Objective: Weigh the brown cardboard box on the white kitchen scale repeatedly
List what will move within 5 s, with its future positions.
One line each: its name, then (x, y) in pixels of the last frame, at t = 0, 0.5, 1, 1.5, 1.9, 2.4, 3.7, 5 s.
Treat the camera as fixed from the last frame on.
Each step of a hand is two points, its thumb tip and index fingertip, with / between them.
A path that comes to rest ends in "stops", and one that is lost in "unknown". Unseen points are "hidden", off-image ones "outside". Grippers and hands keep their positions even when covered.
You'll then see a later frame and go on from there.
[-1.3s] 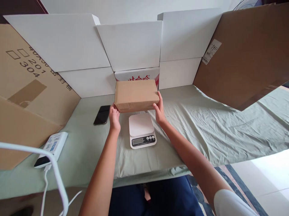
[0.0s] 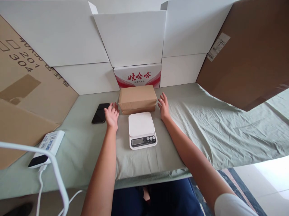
small brown cardboard box: (138, 98) (138, 99) (138, 96) (141, 113) (141, 115) (141, 115) (141, 114) (137, 99)
left hand: (103, 108)/(114, 101) (108, 107)/(119, 102) (114, 108)/(119, 102) (113, 138)/(118, 124) (113, 140)/(117, 125) (106, 142)/(108, 123) (108, 142)/(116, 126) (97, 110)/(104, 103)
right hand: (161, 99)/(162, 92) (155, 102)/(156, 94) (154, 103)/(158, 92) (161, 124)/(165, 107) (160, 125)/(166, 109) (166, 122)/(172, 107) (169, 120)/(167, 109) (176, 97)/(183, 92)

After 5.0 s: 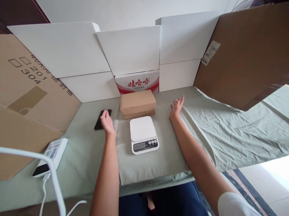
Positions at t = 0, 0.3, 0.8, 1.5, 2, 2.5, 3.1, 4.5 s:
small brown cardboard box: (138, 104) (138, 104) (138, 104) (139, 103) (139, 119) (139, 118) (140, 119) (137, 104)
left hand: (100, 117)/(106, 109) (105, 116)/(115, 108) (110, 115)/(121, 110) (110, 125)/(118, 116) (107, 144)/(116, 132) (106, 146)/(116, 134) (97, 146)/(108, 130) (117, 113)/(122, 110)
right hand: (175, 100)/(182, 95) (169, 101)/(174, 94) (154, 106)/(154, 98) (157, 115)/(161, 100) (161, 129)/(163, 113) (162, 128)/(163, 113) (177, 119)/(180, 109) (152, 107)/(154, 97)

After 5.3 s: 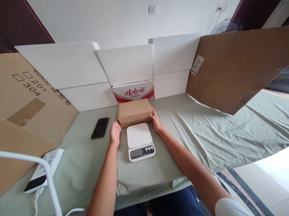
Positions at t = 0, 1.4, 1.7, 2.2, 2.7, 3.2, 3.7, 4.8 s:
small brown cardboard box: (135, 112) (136, 126) (136, 126) (136, 125) (133, 111) (135, 112) (135, 112) (137, 125)
left hand: (112, 122)/(119, 118) (100, 152)/(104, 138) (108, 150)/(113, 138) (107, 150)/(115, 137) (110, 123)/(117, 117) (105, 124)/(111, 119) (116, 123)/(118, 120) (118, 154)/(114, 141)
right hand: (151, 115)/(151, 106) (171, 123)/(172, 113) (164, 126)/(161, 117) (158, 130)/(159, 117) (148, 114)/(150, 104) (164, 110)/(166, 105) unknown

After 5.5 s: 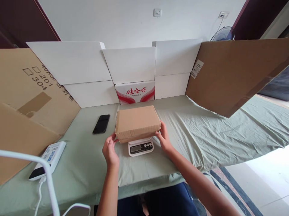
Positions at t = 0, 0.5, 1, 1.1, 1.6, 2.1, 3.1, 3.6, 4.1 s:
small brown cardboard box: (137, 123) (138, 119) (134, 110) (134, 111) (134, 111) (135, 109) (139, 124) stops
left hand: (111, 140)/(114, 134) (115, 128)/(118, 126) (116, 118)/(119, 116) (116, 118)/(119, 116) (116, 118)/(119, 117) (118, 125)/(119, 118) (118, 147)/(119, 135) (120, 144)/(119, 133) (120, 143)/(119, 133)
right hand: (156, 131)/(157, 121) (154, 125)/(159, 113) (146, 114)/(149, 105) (146, 115)/(150, 106) (147, 115)/(150, 106) (148, 119)/(156, 106) (155, 135)/(162, 121) stops

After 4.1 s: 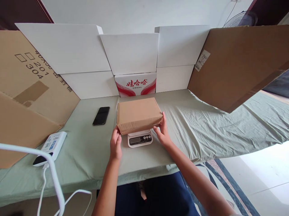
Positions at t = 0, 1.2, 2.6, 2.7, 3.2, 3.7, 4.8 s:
small brown cardboard box: (139, 115) (138, 115) (138, 116) (138, 116) (138, 116) (137, 116) (133, 101)
left hand: (119, 135)/(119, 124) (118, 136)/(118, 126) (106, 127)/(109, 120) (108, 129)/(110, 122) (111, 131)/(115, 128) (113, 133)/(116, 128) (117, 109)/(119, 107)
right hand: (154, 126)/(162, 112) (155, 127)/(160, 113) (162, 109)/(165, 102) (163, 110)/(164, 105) (163, 112)/(161, 106) (163, 115)/(159, 109) (149, 105)/(150, 98)

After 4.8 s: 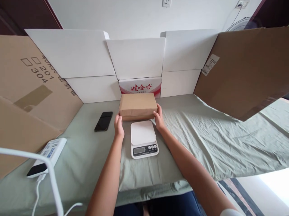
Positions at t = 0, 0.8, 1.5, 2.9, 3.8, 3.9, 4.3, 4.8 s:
small brown cardboard box: (138, 106) (140, 108) (140, 109) (141, 122) stops
left hand: (121, 116)/(122, 112) (119, 116)/(122, 114) (121, 116)/(124, 113) (117, 143)/(119, 131) (115, 145)/(118, 133) (115, 145)/(118, 133) (108, 146)/(109, 132) (110, 147)/(117, 134)
right hand: (154, 112)/(155, 104) (156, 112)/(156, 105) (155, 112)/(154, 105) (163, 133)/(163, 120) (162, 133)/(163, 121) (162, 133)/(163, 121) (165, 131)/(169, 118) (165, 131)/(165, 119)

